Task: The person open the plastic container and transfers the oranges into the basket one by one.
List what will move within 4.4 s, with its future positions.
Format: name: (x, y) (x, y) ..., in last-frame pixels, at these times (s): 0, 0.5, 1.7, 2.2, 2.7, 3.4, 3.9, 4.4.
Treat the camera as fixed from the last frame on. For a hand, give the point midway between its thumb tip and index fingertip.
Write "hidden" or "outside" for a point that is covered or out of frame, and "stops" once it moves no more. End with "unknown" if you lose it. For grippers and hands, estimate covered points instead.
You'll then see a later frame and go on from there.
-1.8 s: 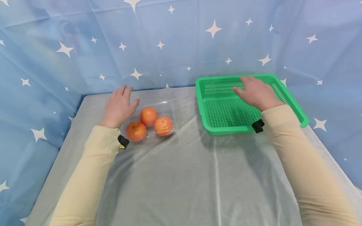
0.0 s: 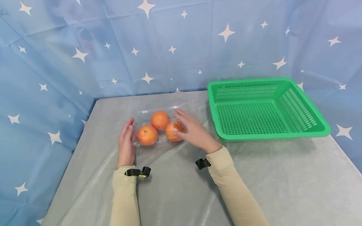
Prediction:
right hand: (177, 123) (174, 130) (177, 130) stops

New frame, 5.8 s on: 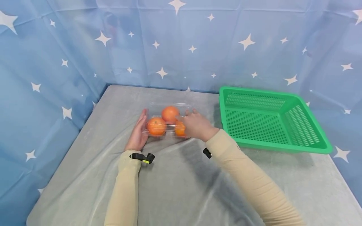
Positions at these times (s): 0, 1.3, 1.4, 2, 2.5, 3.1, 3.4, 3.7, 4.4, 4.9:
right hand: (185, 123) (188, 120) (188, 118) (190, 111) (192, 106) (198, 107) (199, 106) (200, 104) (203, 110) (201, 112)

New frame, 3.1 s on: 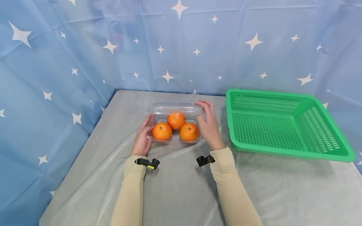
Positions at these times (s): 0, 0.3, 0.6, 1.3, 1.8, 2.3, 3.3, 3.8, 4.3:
right hand: (202, 109) (203, 109) (204, 107) (208, 113) (205, 115) (204, 114) (202, 113) stops

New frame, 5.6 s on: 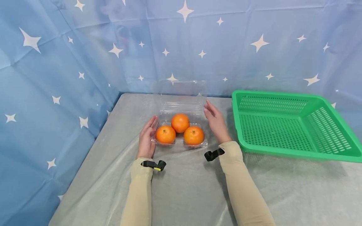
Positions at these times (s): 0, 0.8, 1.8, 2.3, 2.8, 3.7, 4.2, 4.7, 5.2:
right hand: (210, 104) (209, 98) (211, 96) (210, 97) (210, 99) (210, 105) (210, 106) (210, 101) (206, 94)

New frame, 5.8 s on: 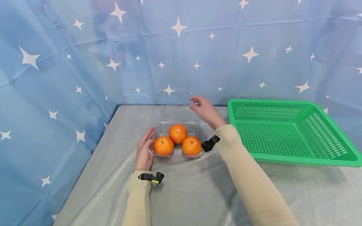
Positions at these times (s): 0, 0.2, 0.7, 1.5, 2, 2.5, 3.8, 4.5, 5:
right hand: (194, 103) (193, 105) (194, 118) (195, 137) (193, 143) stops

